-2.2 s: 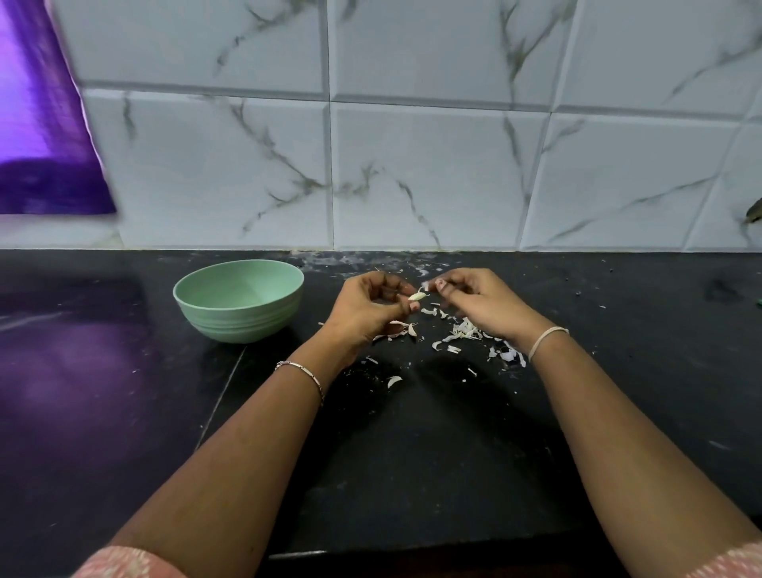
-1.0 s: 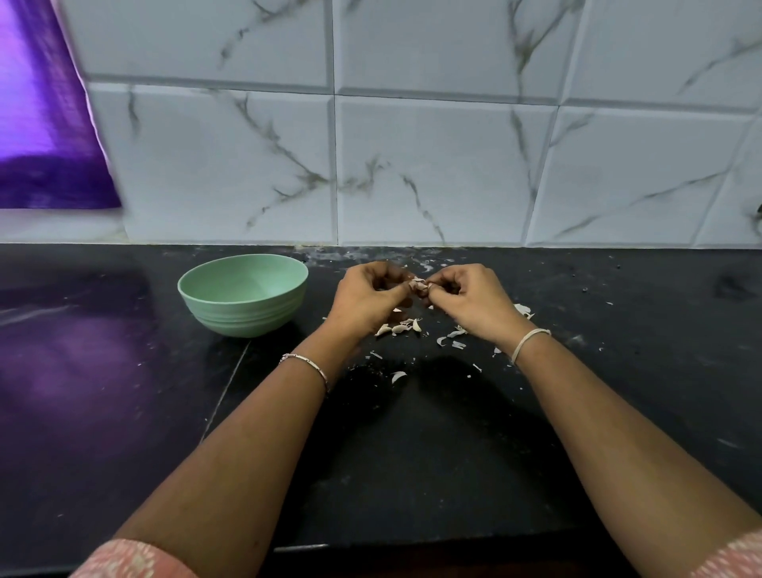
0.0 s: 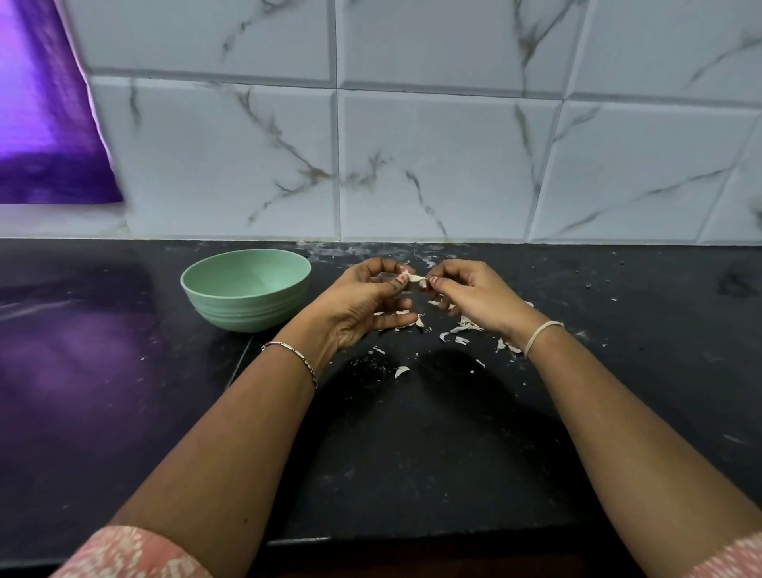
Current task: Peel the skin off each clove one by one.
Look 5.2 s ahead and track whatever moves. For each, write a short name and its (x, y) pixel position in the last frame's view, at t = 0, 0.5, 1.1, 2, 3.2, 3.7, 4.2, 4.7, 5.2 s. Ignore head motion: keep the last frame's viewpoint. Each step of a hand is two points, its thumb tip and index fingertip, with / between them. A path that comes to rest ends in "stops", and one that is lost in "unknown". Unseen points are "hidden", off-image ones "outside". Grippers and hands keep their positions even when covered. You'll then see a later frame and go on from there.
left hand: (410, 280)/(411, 274) (411, 294)/(421, 287) (421, 291)/(424, 287) (419, 285)/(419, 284) (422, 291)/(426, 285) (424, 288)/(429, 282) (419, 279)/(425, 268) (417, 275)/(416, 277) (410, 275)/(413, 272)
right hand: (432, 279)/(422, 286) (467, 300)/(488, 302) (471, 293)/(467, 284) (422, 286)/(427, 287) (427, 284)/(431, 287) (426, 283)/(435, 286) (427, 277)/(433, 279) (422, 279)/(425, 280) (424, 280)/(424, 279)

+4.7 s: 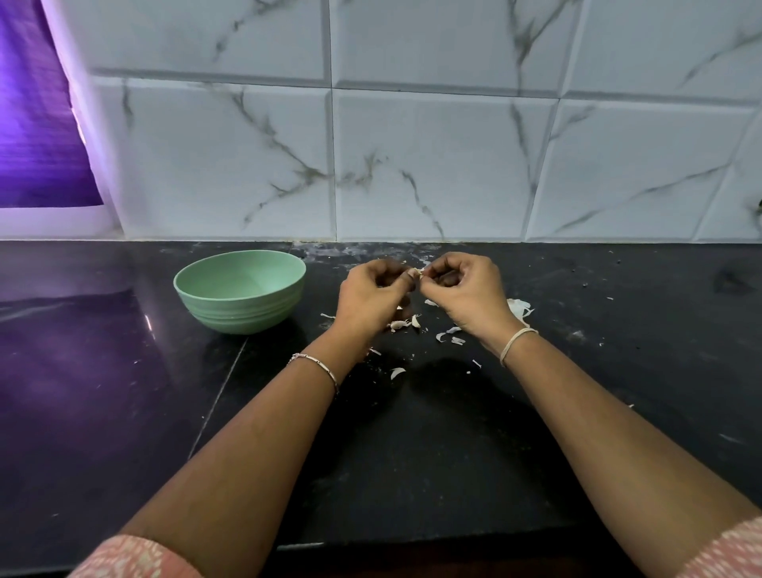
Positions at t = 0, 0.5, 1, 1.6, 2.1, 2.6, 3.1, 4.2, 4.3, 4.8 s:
small pale garlic clove: (414, 273) (411, 275) (419, 280) (419, 277) (419, 279) (416, 280) (415, 282) (422, 289) (403, 274) hidden
left hand: (413, 275)/(412, 277) (405, 275)/(409, 272) (417, 285)/(419, 276) (414, 273)/(415, 281) (413, 281)/(408, 277) (409, 280)/(412, 278) (414, 285)/(416, 276) (415, 287)/(414, 289) (396, 270)/(394, 270) (253, 256)/(251, 253)
right hand: (417, 280)/(421, 280) (420, 280)/(420, 280) (452, 300)/(470, 299) (426, 283)/(420, 279) (426, 279)/(417, 279) (424, 282)/(417, 284) (419, 291)/(417, 294) (454, 285)/(455, 284) (447, 287)/(450, 293) (437, 300)/(425, 298)

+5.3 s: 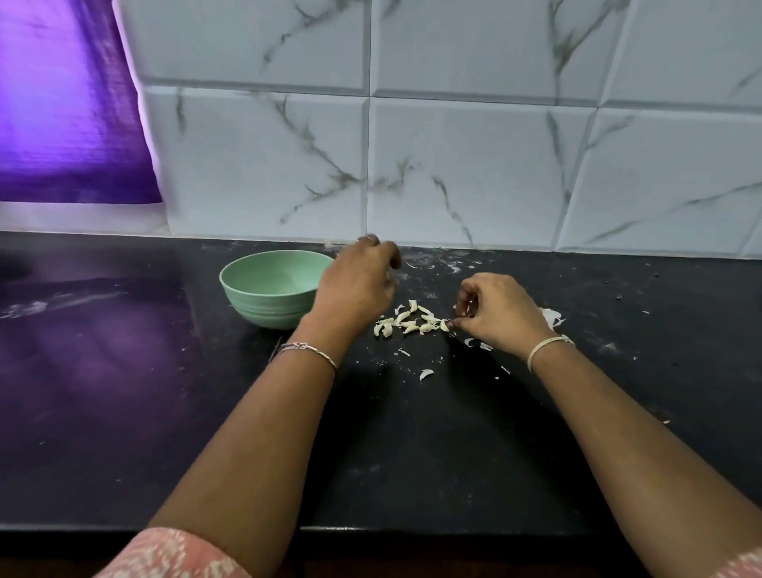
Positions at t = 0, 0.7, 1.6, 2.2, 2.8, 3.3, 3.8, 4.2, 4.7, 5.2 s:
slender pale garlic clove: hidden (412, 299) (442, 279) (450, 314) (450, 339) (445, 299) (432, 289) (451, 284) (444, 280) (443, 283)
left hand: (393, 276)/(396, 264) (405, 295)/(410, 291) (429, 284)/(424, 288) (414, 330)/(407, 315) (399, 306)/(398, 294) (400, 304)/(396, 286) (432, 315)/(421, 283) (454, 297)/(449, 278) (443, 283)/(440, 277) (443, 286)/(447, 281)
right hand: (451, 321)/(460, 315) (443, 308)/(440, 302) (433, 290)/(428, 281) (449, 316)/(450, 313) (457, 338)/(455, 334) (450, 298)/(448, 299) (436, 288)/(433, 282) (456, 279)/(458, 280) (457, 278)/(455, 280) (485, 277)/(486, 284)

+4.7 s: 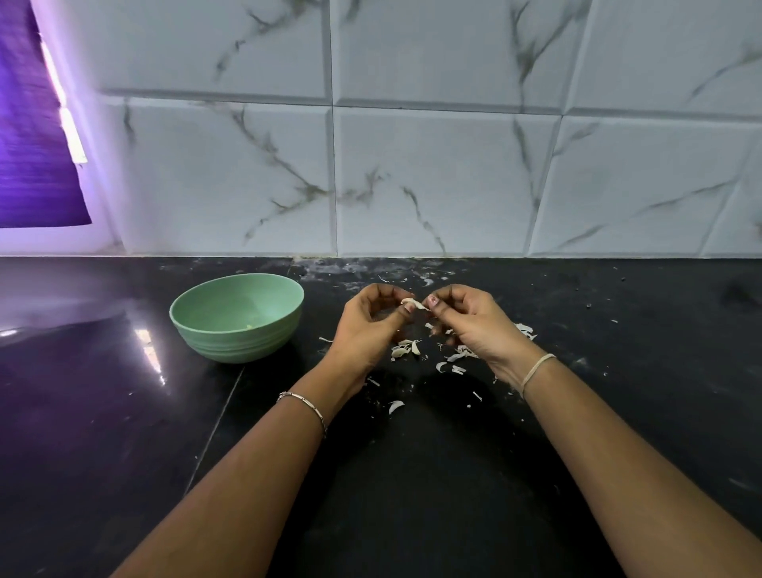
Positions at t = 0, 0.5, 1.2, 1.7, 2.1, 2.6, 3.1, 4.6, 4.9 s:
left hand: (412, 307)/(409, 299) (412, 309)/(416, 303) (417, 316)/(417, 309) (422, 317)/(422, 309) (418, 312)/(422, 299) (419, 309)/(422, 297) (416, 310)/(420, 295) (420, 318)/(418, 309) (412, 306)/(412, 297)
right hand: (426, 300)/(424, 303) (455, 297)/(456, 304) (424, 305)/(425, 309) (428, 312)/(435, 314) (424, 301)/(432, 308) (427, 302)/(425, 304) (419, 306)/(420, 309) (424, 311)/(421, 316) (451, 315)/(453, 318)

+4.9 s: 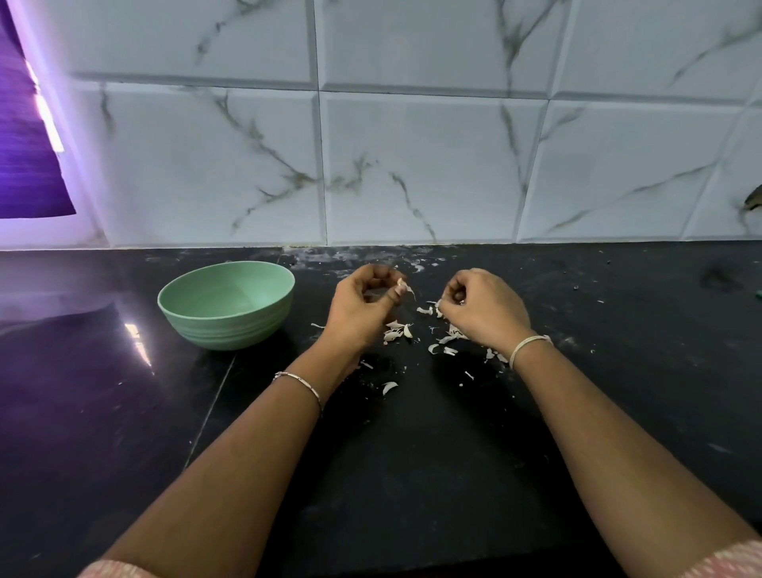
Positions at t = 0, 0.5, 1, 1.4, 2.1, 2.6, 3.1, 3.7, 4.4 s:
slender pale garlic clove: (402, 286) (409, 292) (431, 280) (464, 269) (446, 284) (437, 284) (437, 285) (436, 286) (429, 287)
left hand: (403, 289)/(403, 280) (405, 294)/(408, 284) (409, 294)/(407, 291) (438, 293)/(430, 295) (438, 281)/(436, 283) (435, 283)/(432, 283) (434, 275)/(430, 282) (427, 282)/(431, 286) (423, 279)/(424, 288)
right hand: (442, 298)/(444, 301) (462, 301)/(470, 294) (431, 285)/(429, 282) (465, 269)/(467, 270) (451, 288)/(455, 284) (442, 287)/(437, 285) (446, 286)/(436, 282) (448, 284)/(439, 281) (439, 287)/(432, 286)

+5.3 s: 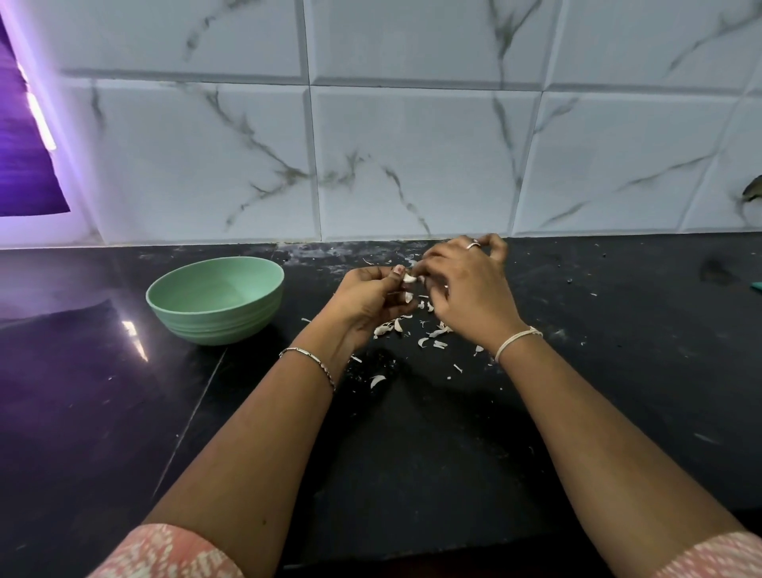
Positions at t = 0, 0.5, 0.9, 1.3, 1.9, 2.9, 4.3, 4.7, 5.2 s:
slender pale garlic clove: (408, 278) (411, 270) (413, 267) (424, 269) (426, 273) (415, 268) (411, 279) (405, 275) (277, 241)
left hand: (406, 269)/(410, 279) (411, 273)/(412, 270) (412, 269)/(408, 266) (419, 271)/(413, 274) (423, 271)/(420, 277) (406, 260)/(409, 266) (417, 288)/(416, 281) (402, 282)/(404, 278) (286, 245)/(294, 237)
right hand: (425, 279)/(414, 275) (416, 272)/(416, 269) (414, 279)/(414, 246) (423, 276)/(422, 266) (424, 281)/(431, 278) (425, 277)/(416, 267) (424, 284)/(418, 280) (460, 278)/(448, 270) (440, 307)/(453, 305)

